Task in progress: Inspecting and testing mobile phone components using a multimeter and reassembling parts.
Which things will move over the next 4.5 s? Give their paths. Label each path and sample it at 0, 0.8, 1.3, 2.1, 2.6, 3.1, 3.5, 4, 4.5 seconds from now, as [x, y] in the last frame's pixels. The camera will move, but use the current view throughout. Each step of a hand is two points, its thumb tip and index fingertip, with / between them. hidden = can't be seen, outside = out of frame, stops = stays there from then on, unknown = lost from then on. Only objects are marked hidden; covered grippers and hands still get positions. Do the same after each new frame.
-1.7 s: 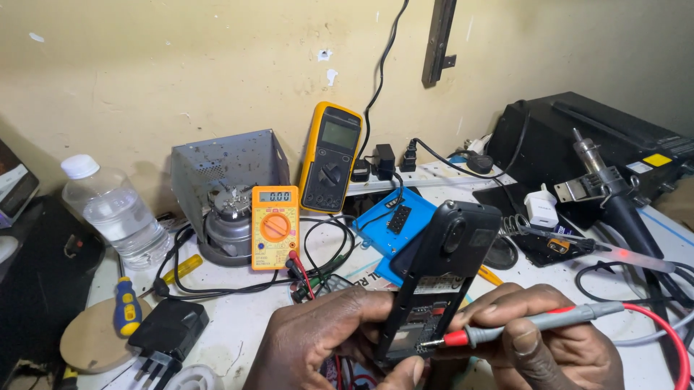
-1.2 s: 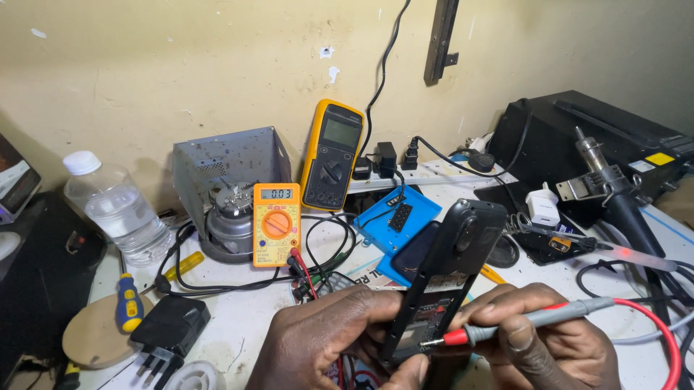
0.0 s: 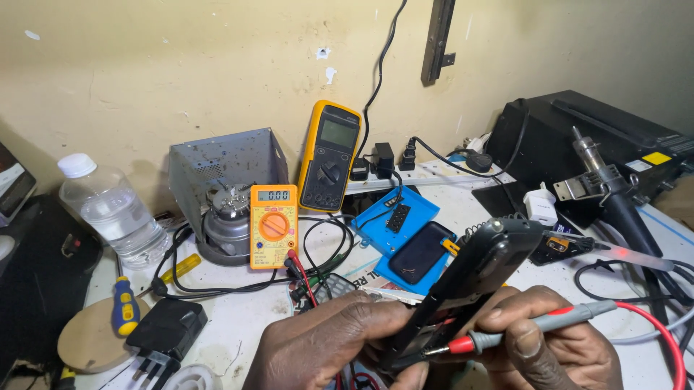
black mobile phone: [461, 295] [458, 290] [458, 290] [441, 287] [440, 285] [443, 285] stops
left hand: [423, 354]/[426, 328] [432, 357]/[418, 323] [435, 365]/[425, 321] [404, 357]/[415, 320] [412, 359]/[423, 315] [419, 357]/[418, 329] [412, 354]/[420, 310] [413, 352]/[421, 321] [415, 348]/[420, 333]

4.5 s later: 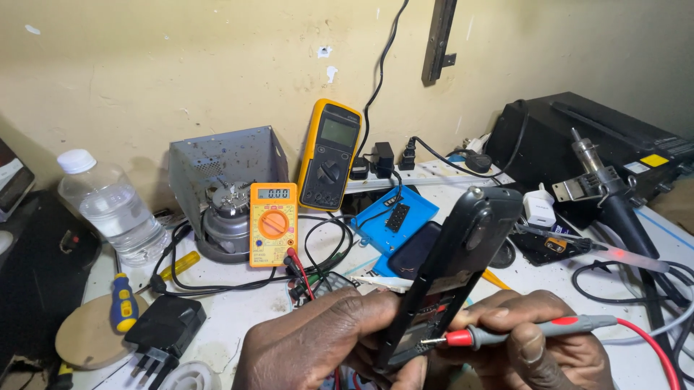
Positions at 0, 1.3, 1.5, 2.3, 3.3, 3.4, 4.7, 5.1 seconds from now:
black mobile phone: [447, 280] [440, 274] [434, 271] [411, 253] [412, 251] [410, 248] [397, 247] [408, 249]
red and grey multimeter probe: [525, 330] [531, 339] [530, 350] [511, 335] [507, 328] [511, 328] [487, 318] [488, 315]
left hand: [415, 343]/[421, 328] [406, 342]/[404, 307] [393, 326]/[409, 316] [402, 344]/[395, 286] [410, 342]/[401, 287] [410, 333]/[389, 281] [400, 328]/[406, 277] [397, 331]/[395, 277]
right hand: [518, 329]/[494, 320] [517, 325]/[491, 317] [503, 334]/[469, 320] [499, 334]/[480, 323] [502, 329]/[484, 317] [502, 332]/[486, 317] [475, 323]/[461, 306] [482, 314]/[465, 305]

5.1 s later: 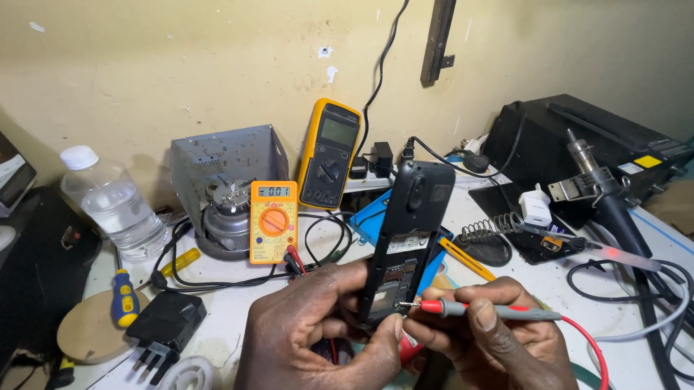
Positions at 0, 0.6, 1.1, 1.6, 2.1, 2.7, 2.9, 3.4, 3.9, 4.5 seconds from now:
black mobile phone: [406, 245] [427, 258] [429, 263] [436, 266] [440, 268] [432, 262] [438, 266] [427, 261] [389, 236] [345, 252]
red and grey multimeter probe: [484, 311] [485, 311] [499, 317] [514, 325] [516, 327] [514, 325] [516, 324] [512, 317] [508, 290] outside
left hand: [394, 325]/[392, 272] [409, 335]/[403, 292] [412, 346]/[405, 292] [405, 311]/[401, 301] [406, 326]/[398, 301] [412, 321]/[403, 305] [411, 328]/[398, 308] [424, 340]/[409, 289] [388, 313]/[381, 282] [353, 292]/[351, 279]
right hand: [478, 310]/[461, 301] [485, 312]/[465, 305] [495, 321]/[472, 322] [503, 321]/[485, 312] [500, 328]/[490, 318] [497, 329]/[492, 316] [500, 327]/[495, 314] [502, 322]/[491, 311] [493, 285]/[480, 286] [469, 328]/outside

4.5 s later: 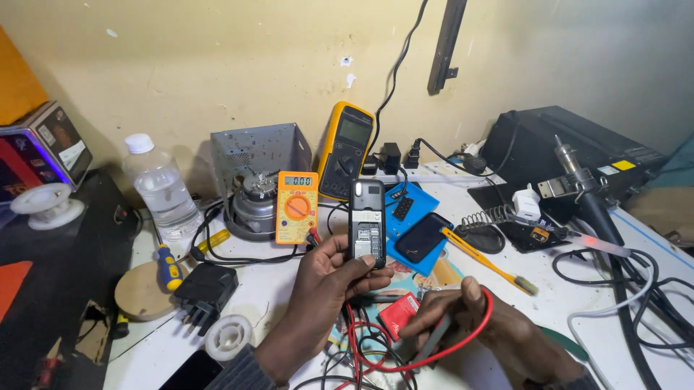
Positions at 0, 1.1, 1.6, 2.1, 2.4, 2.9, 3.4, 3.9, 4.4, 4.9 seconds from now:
black mobile phone: [367, 224] [359, 233] [357, 229] [356, 228] [368, 234] [386, 242] [399, 254] [402, 257] [400, 257] [396, 255]
red and grey multimeter probe: [434, 338] [415, 342] stops
red phone battery: [400, 315] [400, 315] [371, 313] [419, 262] [421, 265] [438, 261] [419, 261] [402, 270] [398, 269] [390, 268]
left hand: [373, 256]/[371, 247] [365, 261]/[364, 251] [366, 257]/[364, 243] [368, 260]/[362, 247] [386, 273]/[377, 253] [398, 290]/[388, 262] [403, 299]/[399, 268] [406, 302]/[401, 267] [397, 297]/[401, 271] [396, 296]/[399, 265]
right hand: [468, 275]/[403, 336] [419, 296]/[419, 278] [368, 337]/[362, 297] [434, 264]/[415, 258] [438, 267]/[417, 258] [435, 264]/[435, 238] [423, 265]/[431, 238] [407, 270]/[403, 244] [406, 270]/[409, 246] [414, 280]/[402, 247]

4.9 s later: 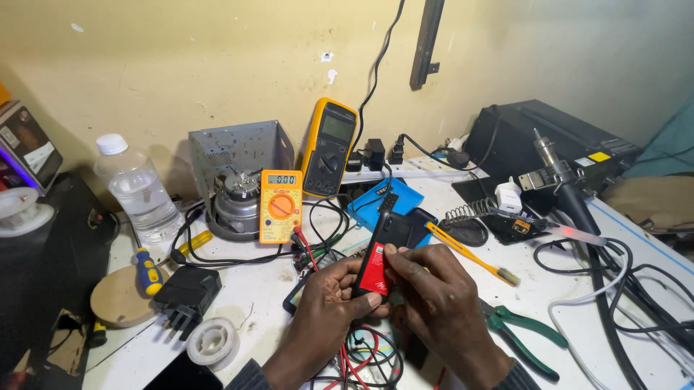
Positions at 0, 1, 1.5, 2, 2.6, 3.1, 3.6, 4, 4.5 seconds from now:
black mobile phone: [382, 255] [392, 249] [389, 259] [380, 271] [365, 262] [348, 251] [355, 254] [385, 272] [388, 273]
left hand: [383, 296]/[385, 264] [363, 282]/[379, 255] [357, 287]/[377, 255] [378, 277]/[362, 260] [367, 267]/[358, 261] [358, 265]/[342, 252] [364, 267]/[346, 250] [387, 289]/[375, 240] [385, 290]/[374, 254]
right hand: [400, 280]/[387, 247] [397, 257]/[397, 251] [408, 257]/[404, 261] [399, 259]/[392, 250] [400, 260]/[388, 248] [433, 264]/[430, 259] [398, 300]/[400, 296] [403, 256]/[396, 220] [403, 259]/[408, 236]

